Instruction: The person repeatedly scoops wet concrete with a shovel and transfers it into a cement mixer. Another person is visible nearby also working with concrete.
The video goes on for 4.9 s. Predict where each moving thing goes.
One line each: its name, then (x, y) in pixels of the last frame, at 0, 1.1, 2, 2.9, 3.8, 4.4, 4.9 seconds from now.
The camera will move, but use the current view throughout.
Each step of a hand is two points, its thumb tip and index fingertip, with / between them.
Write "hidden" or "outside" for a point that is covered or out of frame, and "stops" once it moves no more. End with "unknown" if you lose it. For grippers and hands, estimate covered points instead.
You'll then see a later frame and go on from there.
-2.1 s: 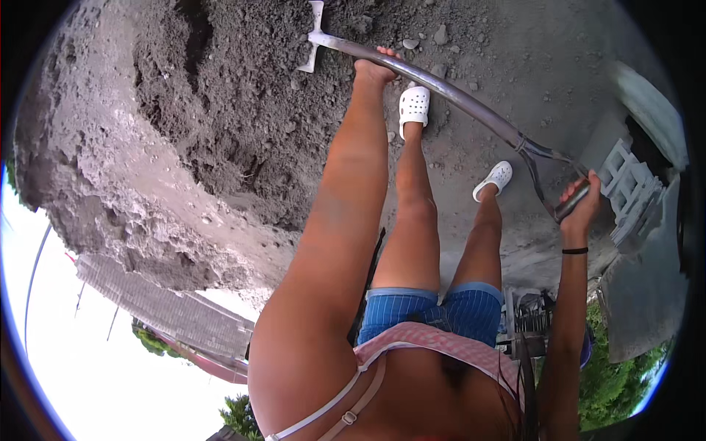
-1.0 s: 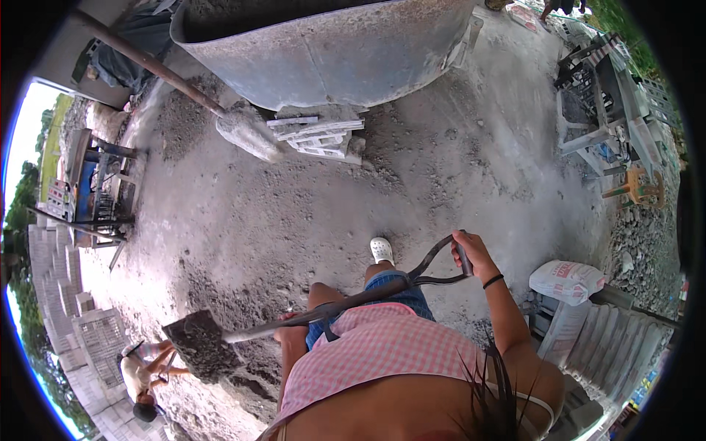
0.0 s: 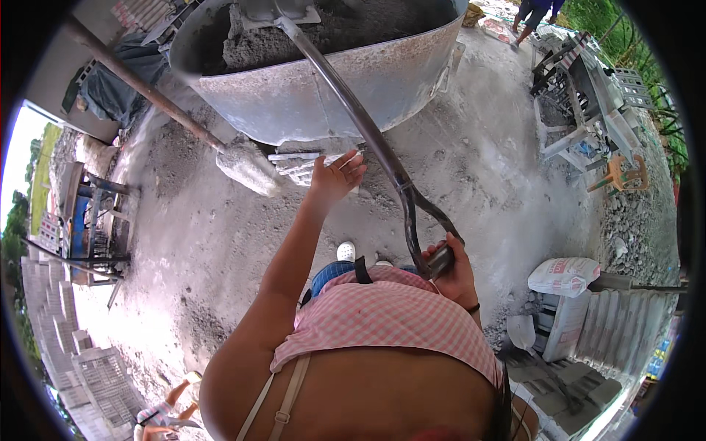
metal D-handle shovel: (353, 108) (340, 216) (316, 415) outside (300, 358) (312, 380) (331, 333)
left hand: (326, 154)/(356, 151) (344, 361)/(337, 354) (309, 405)/(313, 408) outside (302, 352)/(298, 354) (312, 382)/(309, 381) (314, 351)/(312, 346)
right hand: (452, 237)/(443, 247) (327, 167)/(329, 176) (337, 412)/(332, 402) (266, 346)/(277, 342) (294, 318)/(308, 333) (331, 324)/(339, 339) (405, 215)/(415, 235)

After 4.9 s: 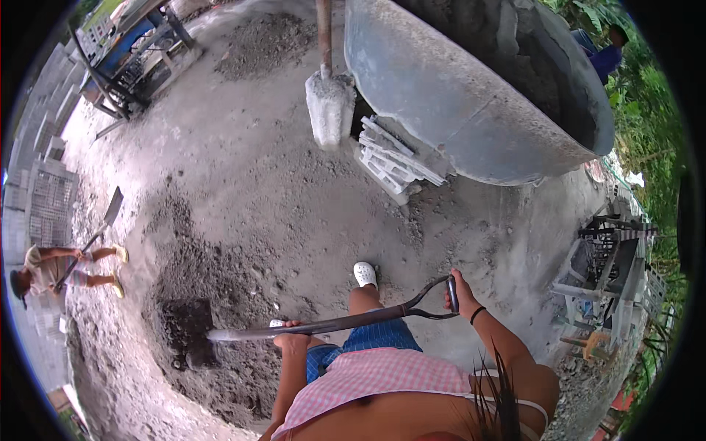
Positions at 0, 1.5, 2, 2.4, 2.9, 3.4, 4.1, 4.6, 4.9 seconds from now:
metal D-handle shovel: (314, 327) (221, 399) (252, 368) (265, 290) (203, 308) (265, 333) (315, 269) (489, 148) (434, 154)
left hand: (279, 329)/(282, 325) (212, 403)/(212, 406) (254, 364)/(251, 365) (267, 287)/(261, 285) (198, 311)/(195, 301) (250, 330)/(252, 326) (269, 262)/(289, 250) (511, 90)/(515, 114) (443, 142)/(461, 157)
right hand: (456, 269)/(450, 292) (280, 322)/(285, 322) (304, 321)/(309, 325) (331, 313)/(331, 329) (228, 306)/(230, 308) (346, 331)/(348, 332) (459, 303)/(460, 309) (400, 294)/(402, 305) (438, 315)/(437, 321)

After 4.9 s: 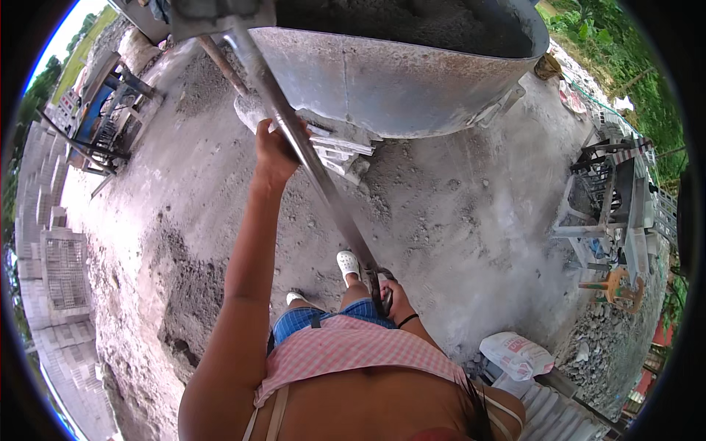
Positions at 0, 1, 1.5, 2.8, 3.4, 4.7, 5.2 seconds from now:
metal D-handle shovel: (292, 130) (234, 359) (273, 252) (261, 327) (329, 131) (216, 376) (208, 391)
left hand: (271, 120)/(292, 124) (221, 366)/(223, 367) (276, 251)/(269, 250) (248, 332)/(249, 329) (268, 124)/(307, 132) (213, 374)/(217, 361) (208, 396)/(214, 389)
right hand: (382, 280)/(383, 287) (311, 251)/(317, 272) (292, 168)/(308, 197) (361, 256)/(366, 273) (384, 267)/(376, 284) (200, 375)/(205, 375) (207, 385)/(211, 384)

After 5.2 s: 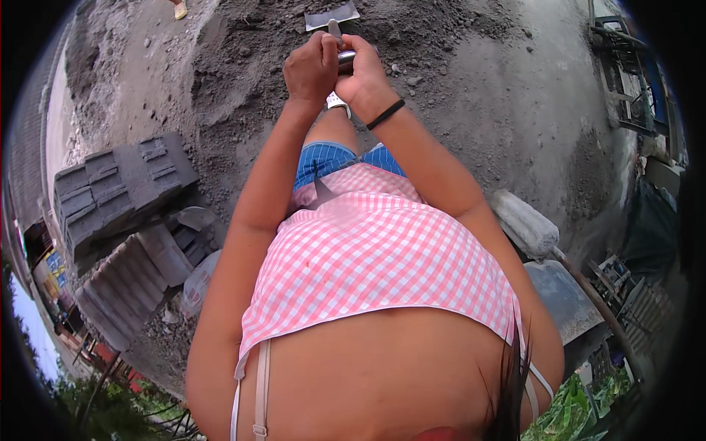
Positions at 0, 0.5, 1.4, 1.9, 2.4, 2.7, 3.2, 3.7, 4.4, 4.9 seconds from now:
metal D-handle shovel: (335, 33) (335, 10) (320, 1) (331, 36) (316, 45) (280, 25) (280, 10) (307, 36) (352, 70) (533, 319)
left hand: (329, 37)/(333, 47) (351, 21)/(345, 31) (318, 7)/(318, 13) (367, 106)/(360, 100) (278, 113)/(295, 118) (241, 106)/(275, 86) (228, 88)/(251, 69) (233, 111)/(257, 104) (191, 166)/(213, 168) (357, 150)/(389, 174)
right hand: (347, 36)/(343, 43) (359, 21)/(355, 25) (327, 10)/(327, 12) (368, 102)/(366, 105) (327, 109)/(325, 118) (281, 76)/(273, 89) (312, 16)/(319, 28) (313, 34)/(314, 35) (375, 49)/(374, 54) (575, 336)/(567, 338)

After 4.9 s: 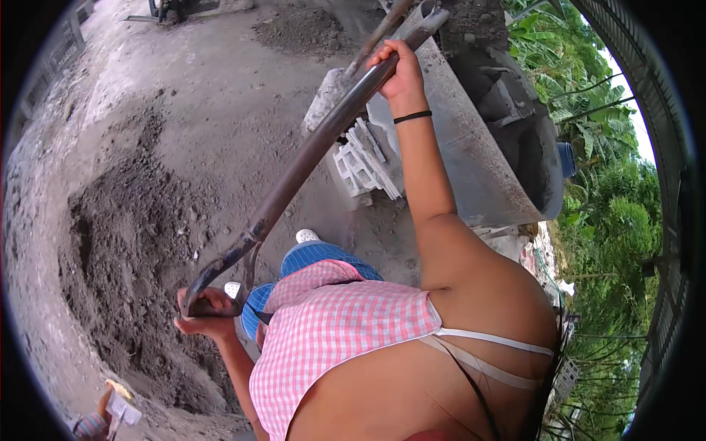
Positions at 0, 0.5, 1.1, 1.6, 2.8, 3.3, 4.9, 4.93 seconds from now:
metal D-handle shovel: (336, 121) (432, 146) (397, 159) (135, 272) (153, 350) (144, 354) (160, 318) (157, 311)
left hand: (170, 326)/(200, 294) (273, 194)/(295, 193) (235, 274)/(272, 265) (213, 400)/(222, 390) (202, 424)/(194, 401) (183, 412)/(178, 389) (133, 265)/(149, 245) (135, 276)/(149, 256)
right hand: (388, 44)/(392, 54) (487, 129)/(486, 135) (520, 76)/(510, 75) (104, 205)/(112, 210) (172, 347)/(190, 347) (174, 358)/(185, 360) (189, 328)/(195, 321) (186, 327)/(193, 318)

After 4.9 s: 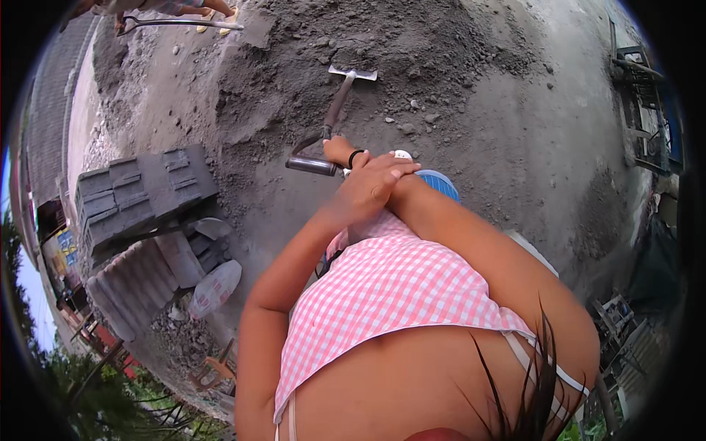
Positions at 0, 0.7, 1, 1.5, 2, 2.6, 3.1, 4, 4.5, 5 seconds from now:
metal D-handle shovel: (335, 108) (321, 115) (312, 117) (294, 131) (296, 122) (335, 143) (321, 137) (444, 378) (412, 415) (369, 410)
left hand: (399, 173)/(416, 166) (330, 188)/(370, 192) (255, 184)/(271, 184) (240, 189)/(259, 187) (259, 181)/(291, 186) (270, 227)/(288, 234) (249, 244)/(268, 236) (306, 290)/(337, 308) (359, 337)/(370, 347) (271, 302)/(292, 316)
right hand: (323, 146)/(332, 151) (308, 147)/(317, 153) (304, 159)/(310, 161) (292, 176)/(301, 174) (275, 207)/(290, 208) (341, 105)/(349, 113) (328, 117)/(329, 118) (531, 390)/(524, 393) (449, 436)/(442, 435) outside/(429, 435)

